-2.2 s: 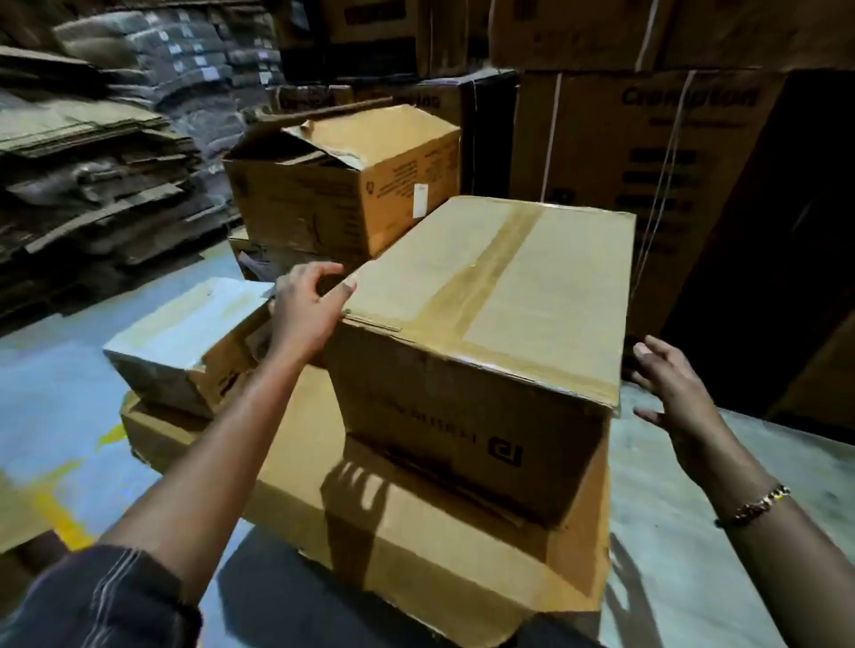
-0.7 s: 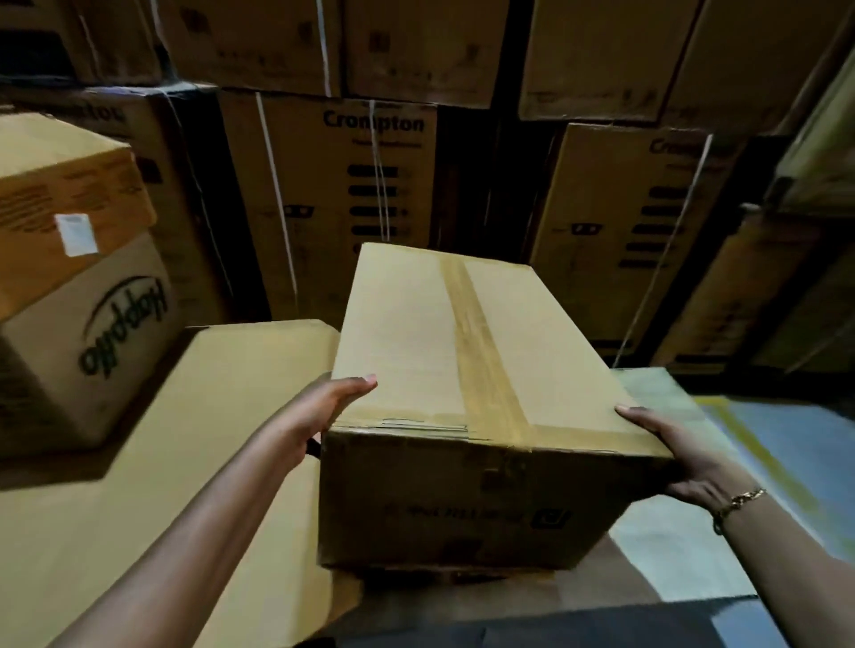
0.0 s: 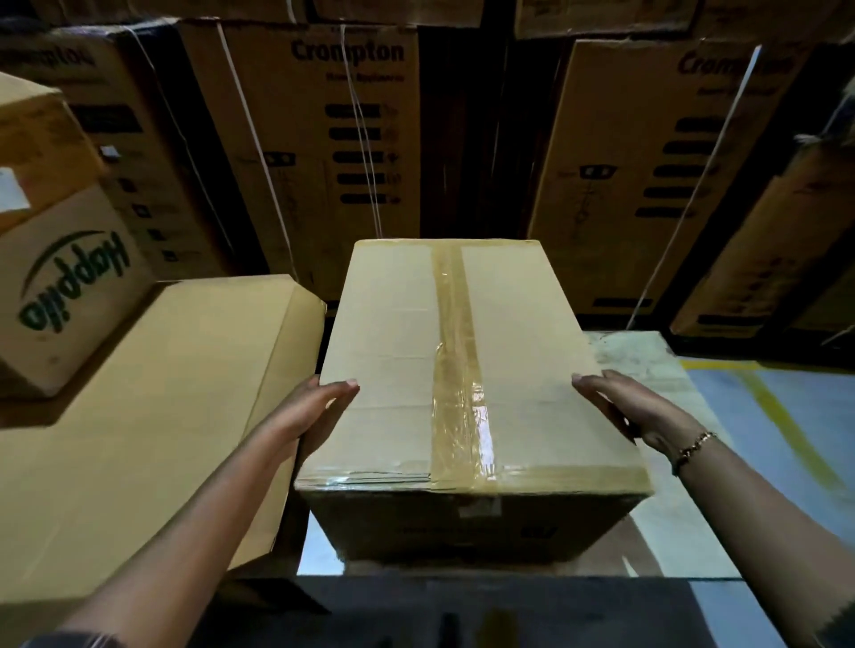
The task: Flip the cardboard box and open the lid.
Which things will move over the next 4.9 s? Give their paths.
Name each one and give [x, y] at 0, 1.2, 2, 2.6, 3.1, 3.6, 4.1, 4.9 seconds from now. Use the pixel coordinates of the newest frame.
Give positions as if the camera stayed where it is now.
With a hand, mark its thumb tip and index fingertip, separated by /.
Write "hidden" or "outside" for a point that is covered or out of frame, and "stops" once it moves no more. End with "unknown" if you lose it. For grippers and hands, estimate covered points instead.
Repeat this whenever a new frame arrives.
large taped Portronics cardboard box: [465, 401] [472, 338] [493, 368] [501, 355] [482, 305] [478, 306] [485, 416] [508, 401]
left hand: [356, 385]/[354, 383] [368, 250]/[355, 250] [368, 409]/[321, 363] [329, 204]/[323, 239] [353, 158]/[358, 184] [352, 301]/[341, 260] [315, 445]/[347, 462] [426, 410]/[394, 392]
right hand: [571, 376]/[573, 390] [570, 238]/[573, 247] [623, 414]/[638, 367] [659, 198]/[654, 237] [603, 147]/[592, 174] [602, 278]/[611, 245] [674, 491]/[638, 460] [628, 396]/[627, 389]

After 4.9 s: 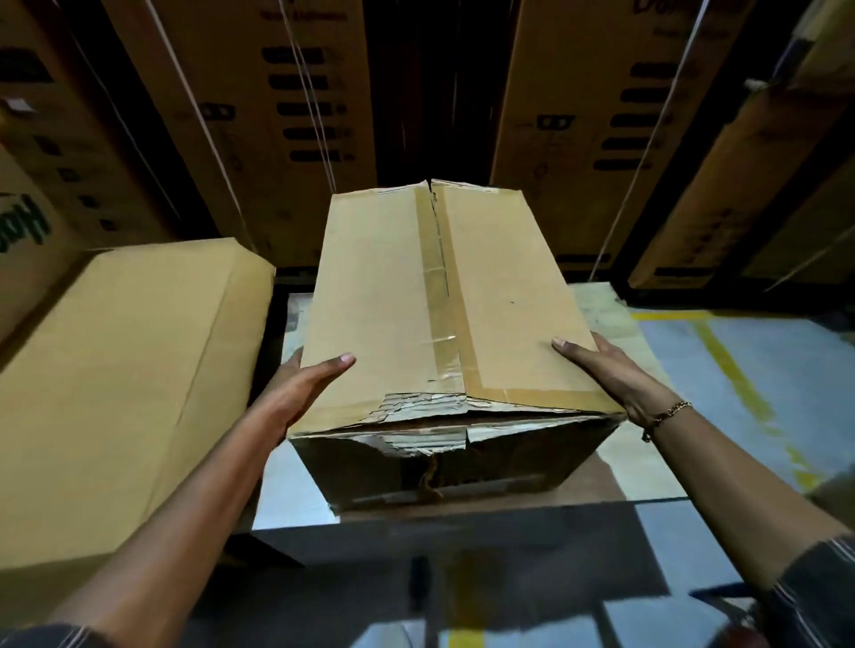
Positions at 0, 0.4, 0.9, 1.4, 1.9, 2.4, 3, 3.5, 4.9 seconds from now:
large taped Portronics cardboard box: [444, 350] [597, 355] [704, 368] [712, 372] [747, 369] [723, 373] [712, 381] [723, 388] [731, 419]
left hand: [355, 362]/[332, 348] [512, 371]/[477, 354] [636, 394]/[572, 374] [640, 374]/[555, 344] [703, 375]/[623, 345] [794, 442]/[712, 358] [515, 434]/[522, 465] [598, 376]/[587, 366] [701, 511]/[634, 479]
right hand: [555, 339]/[558, 333] [723, 353]/[714, 350] [832, 371]/[807, 363] [729, 366]/[726, 304] outside [850, 380]/[829, 369] [776, 371]/[772, 342] [776, 309]/[766, 304] outside

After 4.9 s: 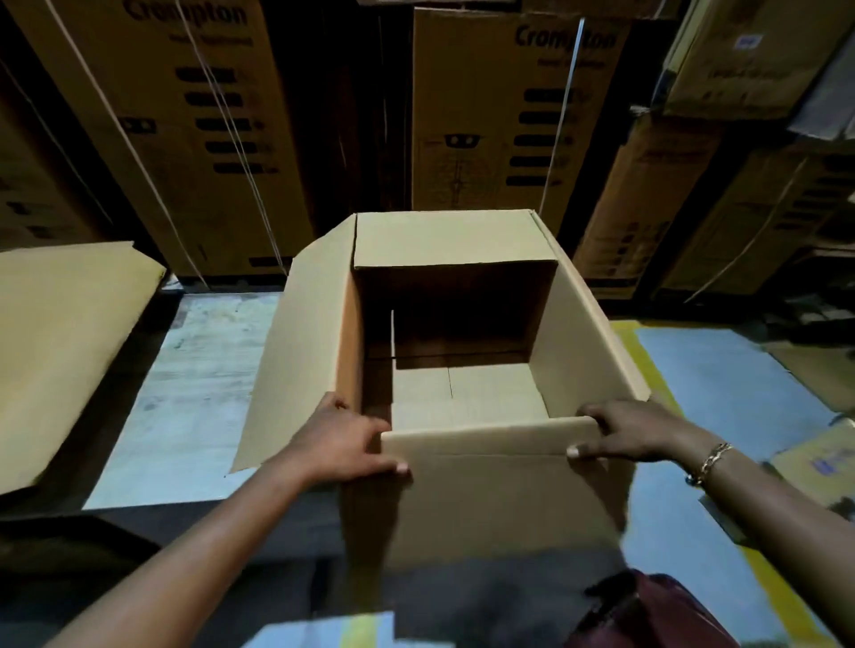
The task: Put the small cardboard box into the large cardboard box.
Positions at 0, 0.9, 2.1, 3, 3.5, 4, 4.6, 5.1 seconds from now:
large taped Portronics cardboard box: [468, 387] [469, 353] [453, 316] [462, 334] [479, 380] [478, 364] [459, 419] [459, 419]
left hand: [411, 464]/[385, 443] [382, 298]/[363, 266] [373, 222]/[363, 219] [353, 354]/[324, 328] [352, 404]/[340, 371] [351, 377]/[318, 367] outside outside
right hand: [565, 451]/[589, 439] [553, 288]/[566, 252] [511, 216]/[517, 218] [592, 352]/[594, 323] [629, 398]/[622, 387] [605, 377]/[630, 348] [249, 306]/[257, 281] outside

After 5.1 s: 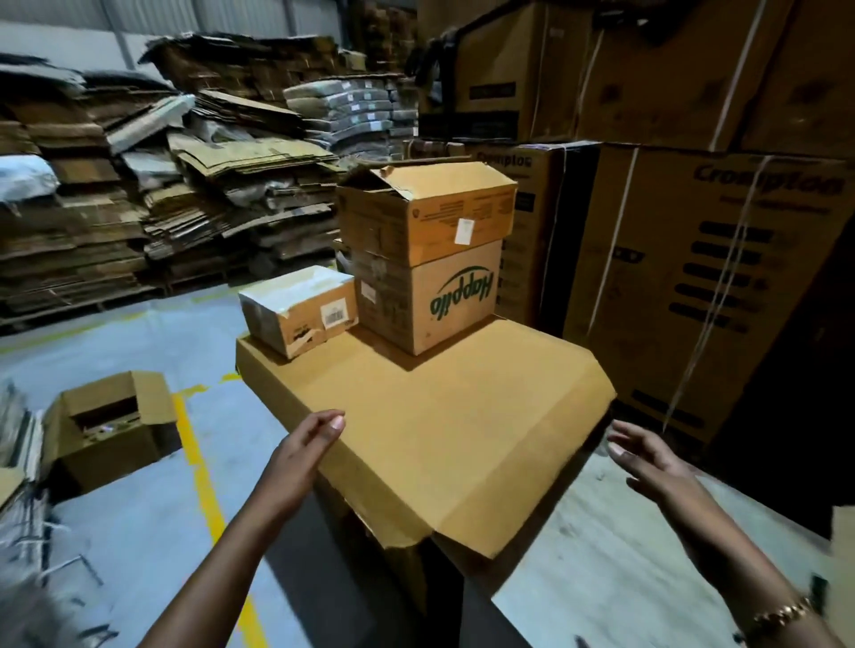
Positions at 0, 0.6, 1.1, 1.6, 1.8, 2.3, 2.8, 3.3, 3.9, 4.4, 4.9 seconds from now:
small orange-brown cardboard box with torn flap: [427, 211] [427, 211] [426, 228] [435, 238] [449, 235] [584, 280] outside outside outside outside outside
left hand: [338, 419]/[349, 416] [318, 249]/[325, 250] [324, 166]/[334, 180] [356, 183]/[357, 197] [351, 190]/[358, 197] [436, 250]/[443, 253] [674, 404]/[699, 390] outside outside outside outside
right hand: [611, 446]/[609, 420] [441, 254]/[453, 252] [415, 188]/[427, 208] [401, 189]/[414, 216] [408, 196]/[417, 213] [527, 274]/[551, 277] outside unknown

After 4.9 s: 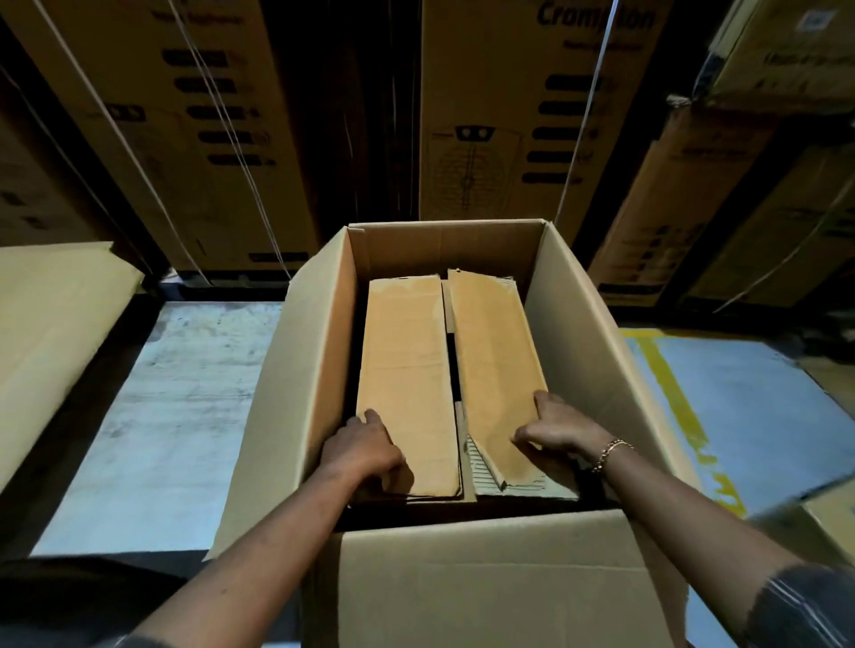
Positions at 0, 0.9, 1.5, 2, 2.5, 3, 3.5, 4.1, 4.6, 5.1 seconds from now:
small orange-brown cardboard box with torn flap: [454, 390] [469, 376] [456, 382] [471, 381] [482, 392] [475, 379] [472, 375] [469, 379] [472, 366] [469, 356]
left hand: [406, 455]/[369, 416] [344, 388]/[325, 328] [344, 390]/[316, 334] [392, 423]/[340, 363] [384, 419]/[350, 405] [388, 422]/[370, 384] [391, 335]/[372, 308] [375, 311]/[374, 289] [372, 317]/[368, 299] [374, 314]/[374, 290]
right hand: [508, 435]/[530, 406] [592, 377]/[597, 334] [502, 379]/[524, 383] [557, 466]/[563, 436] [590, 445]/[587, 404] [587, 441]/[579, 392] [510, 350]/[506, 324] [488, 291]/[501, 286] [493, 224]/[508, 220] [505, 241]/[531, 224]

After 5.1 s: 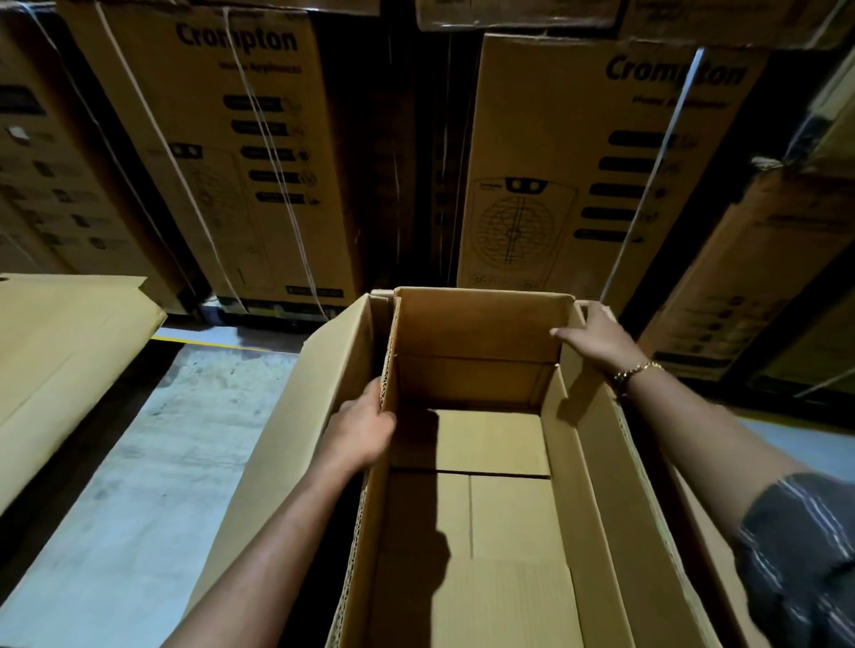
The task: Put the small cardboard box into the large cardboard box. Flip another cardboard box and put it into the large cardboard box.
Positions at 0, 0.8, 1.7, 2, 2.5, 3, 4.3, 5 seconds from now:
small orange-brown cardboard box with torn flap: [494, 474] [502, 505] [500, 536] [500, 536] hidden hidden hidden hidden
left hand: [383, 413]/[387, 379] [372, 512]/[353, 459] [247, 558]/[237, 504] outside outside outside outside outside
right hand: [551, 330]/[584, 308] [654, 581]/[657, 518] [681, 568]/[712, 491] [406, 492]/[442, 402] outside outside outside outside

